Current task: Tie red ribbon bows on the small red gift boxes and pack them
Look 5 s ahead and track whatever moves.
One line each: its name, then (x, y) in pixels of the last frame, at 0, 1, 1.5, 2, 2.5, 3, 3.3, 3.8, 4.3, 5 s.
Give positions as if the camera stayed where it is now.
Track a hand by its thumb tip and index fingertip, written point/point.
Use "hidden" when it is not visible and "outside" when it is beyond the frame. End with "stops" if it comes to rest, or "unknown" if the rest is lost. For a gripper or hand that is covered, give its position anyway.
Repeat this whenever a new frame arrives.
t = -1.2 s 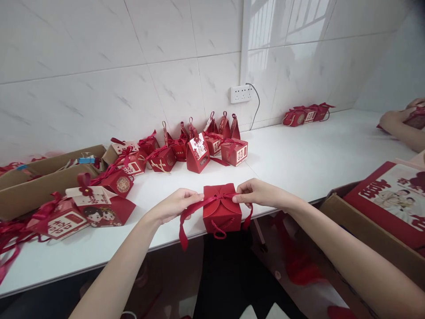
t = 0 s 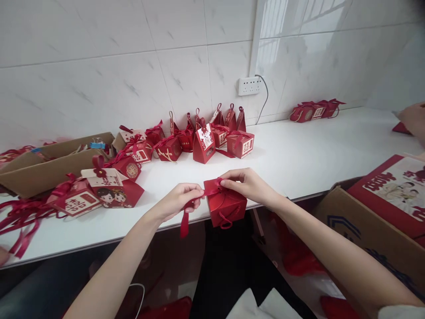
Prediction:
left hand: (206, 191)/(201, 199) (220, 175)/(217, 180) (214, 173)/(210, 175) (206, 185)/(210, 190) (207, 183)/(202, 189) (216, 176)/(213, 179) (222, 172)/(216, 174) (214, 177)/(213, 178) (212, 187)/(213, 188) (217, 182)/(219, 193)

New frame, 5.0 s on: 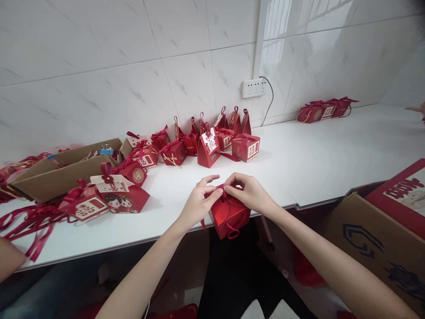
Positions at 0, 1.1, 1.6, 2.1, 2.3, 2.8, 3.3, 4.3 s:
small red gift box with ribbon and cord handle: (230, 213) (227, 209) (228, 207) stops
left hand: (222, 189)/(224, 200) (218, 185)/(221, 194) (214, 192)/(217, 201) (213, 196)/(211, 204) (213, 196)/(212, 206) (212, 198)/(212, 209) (209, 199)/(208, 207) (209, 198)/(207, 208)
right hand: (225, 187)/(225, 190) (230, 187)/(227, 192) (236, 190)/(232, 196) (243, 184)/(241, 192) (232, 186)/(240, 199) (231, 190)/(238, 200) (237, 186)/(241, 199) (235, 186)/(242, 197)

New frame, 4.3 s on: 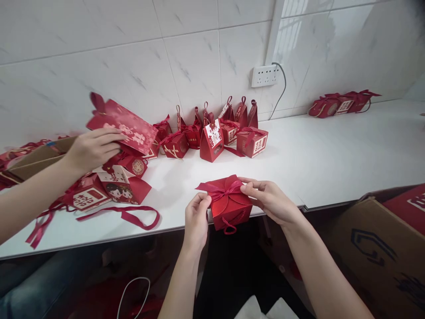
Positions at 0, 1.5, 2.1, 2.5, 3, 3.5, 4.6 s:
small red gift box with ribbon and cord handle: (229, 203) (227, 206) (228, 207) (227, 205) (228, 206) (221, 199) (203, 178)
left hand: (211, 195)/(208, 206) (219, 189)/(220, 190) (223, 191)/(231, 184) (209, 193)/(201, 209) (207, 197)/(204, 213) (203, 187)/(201, 192) (206, 187)/(186, 166)
right hand: (239, 185)/(246, 197) (243, 181)/(243, 187) (234, 160)/(237, 165) (236, 182)/(249, 197) (244, 184)/(253, 199) (239, 190)/(240, 184) (214, 185)/(208, 177)

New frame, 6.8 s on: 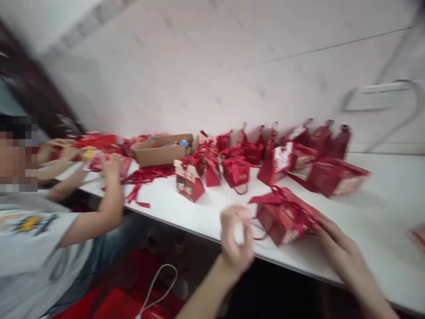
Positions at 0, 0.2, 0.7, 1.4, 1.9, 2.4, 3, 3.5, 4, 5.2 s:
red gift box with ribbon and cream character panel: (282, 218) (287, 216) (297, 230) (299, 232) (278, 202) (269, 188) (270, 222) (269, 221) (264, 218) (255, 213)
left hand: (256, 223)/(255, 214) (263, 200)/(261, 191) (277, 223)/(264, 239) (249, 200)/(243, 214) (216, 146)/(215, 164) (251, 115)/(262, 112) (264, 200)/(272, 204) (266, 207)/(271, 208) (256, 205)/(264, 207) (252, 209)/(255, 208)
right hand: (323, 225)/(314, 214) (324, 225)/(318, 206) (328, 225)/(331, 243) (350, 205)/(349, 220) (377, 143)/(366, 151) (293, 127)/(278, 130) (276, 206)/(269, 205) (278, 202)/(274, 209) (269, 205)/(267, 206) (264, 221)/(265, 214)

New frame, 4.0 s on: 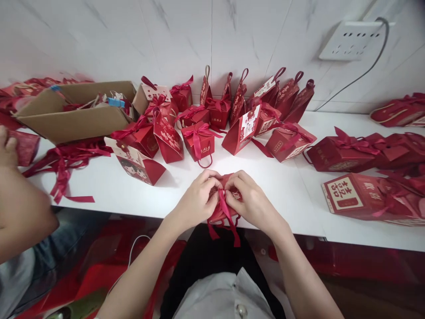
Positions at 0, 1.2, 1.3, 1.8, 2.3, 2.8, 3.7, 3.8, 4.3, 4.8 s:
red gift box with ribbon and cream character panel: (223, 203) (217, 195) (218, 200) (226, 209) (232, 211) (237, 212) (226, 223) (227, 223) (223, 226) (222, 232)
left hand: (216, 192)/(223, 193) (213, 193)/(216, 191) (214, 195)/(218, 194) (224, 199)/(225, 201) (226, 197)/(230, 195) (230, 207)/(237, 209) (187, 122)/(194, 120) (192, 116)/(201, 111) (201, 104)/(207, 90) (224, 126)/(235, 102)
right hand: (229, 192)/(226, 195) (223, 204)/(225, 199) (224, 207)/(225, 202) (235, 188)/(241, 196) (249, 189)/(251, 189) (253, 181)/(254, 183) (244, 150)/(236, 148) (244, 144)/(237, 142) (263, 112)/(255, 97) (245, 97)/(247, 113)

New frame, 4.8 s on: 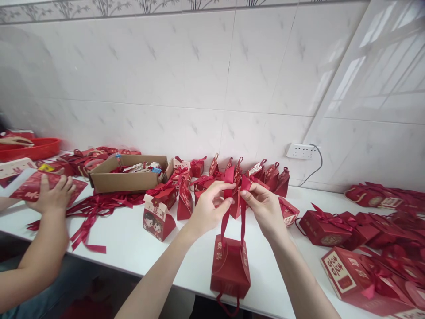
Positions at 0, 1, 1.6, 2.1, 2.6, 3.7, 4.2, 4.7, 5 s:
red gift box with ribbon and cream character panel: (230, 268) (233, 266) (231, 263) stops
yellow wrapped snack bar: (46, 167) (46, 167) (46, 167) (46, 167) (46, 167) (46, 167) (134, 215) (191, 224) (219, 229)
left hand: (232, 198)/(236, 188) (243, 197)/(239, 205) (234, 194)/(231, 199) (152, 171)/(151, 168) (174, 213)/(167, 210) unknown
right hand: (240, 190)/(242, 194) (239, 200)/(241, 201) (247, 208)/(240, 211) (240, 211)/(245, 218) (232, 217)/(235, 222) (250, 235)/(253, 244) (248, 242)/(251, 251) (248, 239)/(251, 248) (250, 236)/(249, 237)

